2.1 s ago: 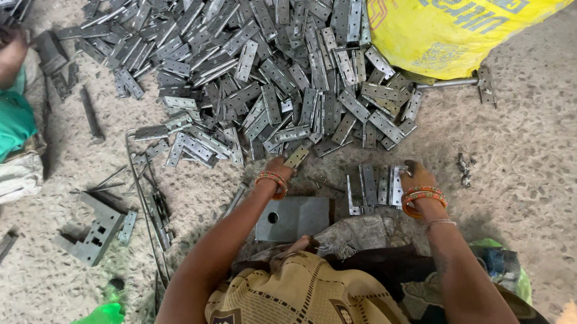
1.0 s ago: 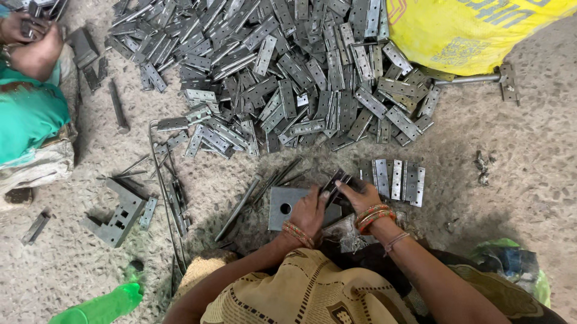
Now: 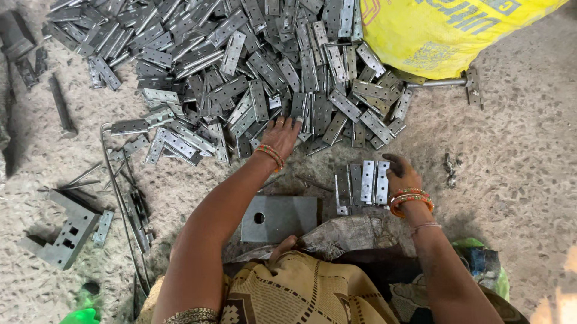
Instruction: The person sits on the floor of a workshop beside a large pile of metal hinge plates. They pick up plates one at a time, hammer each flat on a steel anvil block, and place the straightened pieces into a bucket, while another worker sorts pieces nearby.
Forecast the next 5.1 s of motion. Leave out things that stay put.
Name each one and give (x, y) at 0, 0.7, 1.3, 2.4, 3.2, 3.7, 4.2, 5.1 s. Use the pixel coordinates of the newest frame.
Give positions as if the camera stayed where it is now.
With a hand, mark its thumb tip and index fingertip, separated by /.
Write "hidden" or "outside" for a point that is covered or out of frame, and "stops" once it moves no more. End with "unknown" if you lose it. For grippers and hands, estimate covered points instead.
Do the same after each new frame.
steel hinge: hidden (293, 146) (277, 197) (316, 199) (279, 183) (254, 201) (272, 197) (272, 229)
thick steel rod: (206, 223) (206, 223) (206, 223) (206, 223) (194, 226) (187, 225) (221, 214) (234, 220)
left hand: (288, 137)/(297, 120) (287, 153)/(289, 140) (268, 216)/(257, 198) (308, 226)/(301, 206) (186, 247)/(179, 236) (196, 230)/(193, 234) (222, 236)/(218, 227) (234, 239)/(227, 239)
right hand: (389, 170)/(386, 156) (389, 161)/(386, 152) (318, 199)/(322, 193) (318, 200)/(321, 191) (275, 192)/(280, 170) (256, 210)/(247, 189) (267, 203)/(266, 194) (275, 220)/(283, 211)

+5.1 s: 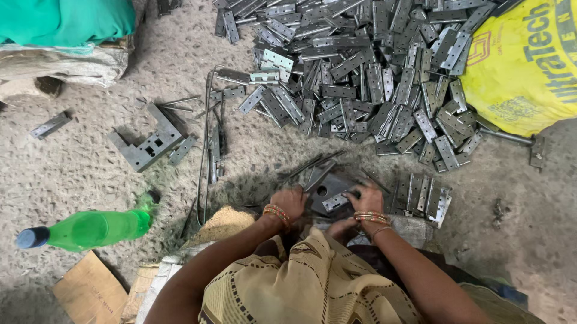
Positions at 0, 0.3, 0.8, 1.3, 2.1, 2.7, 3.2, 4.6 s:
steel hinge: (337, 201) (338, 199) (348, 209) (406, 174) hidden hidden hidden hidden
thick steel rod: (317, 178) (307, 161) (303, 169) (297, 176) stops
stack of steel hinges: hidden hidden (446, 200) (446, 200) (439, 194) (438, 192) (437, 193) (430, 196)
left hand: (306, 196)/(297, 194) (297, 182)/(290, 180) (309, 171)/(299, 168) (295, 188)/(286, 181) (289, 196)/(279, 192) stops
right hand: (343, 194)/(352, 189) (344, 205)/(348, 183) (354, 206)/(365, 182) (396, 181)/(409, 190) (426, 193)/(462, 204) (426, 192)/(461, 204) (432, 193)/(461, 203) (431, 193)/(451, 198)

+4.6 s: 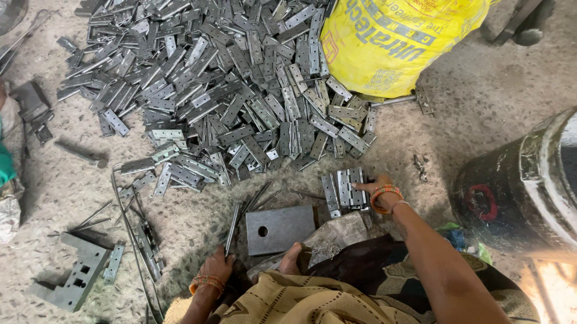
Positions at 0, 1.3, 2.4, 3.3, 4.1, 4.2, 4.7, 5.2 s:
stack of steel hinges: (331, 195) (331, 195) (335, 196) (325, 196) (356, 169) (362, 161) (563, 144) outside

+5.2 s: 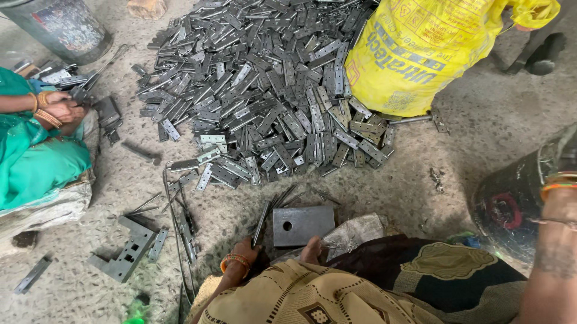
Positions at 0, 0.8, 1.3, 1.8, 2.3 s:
thick steel rod: (261, 224) (272, 237) hidden hidden hidden
steel hinge: hidden hidden hidden (329, 166) (296, 159)
left hand: (263, 243)/(254, 239) (286, 202)/(280, 198) (326, 166)/(328, 157) (323, 177)/(317, 165) (299, 174)/(290, 170)
right hand: (562, 134)/(575, 137) (393, 170)/(397, 168) (374, 174)/(374, 170) (368, 176)/(367, 172) (352, 187)/(353, 184)

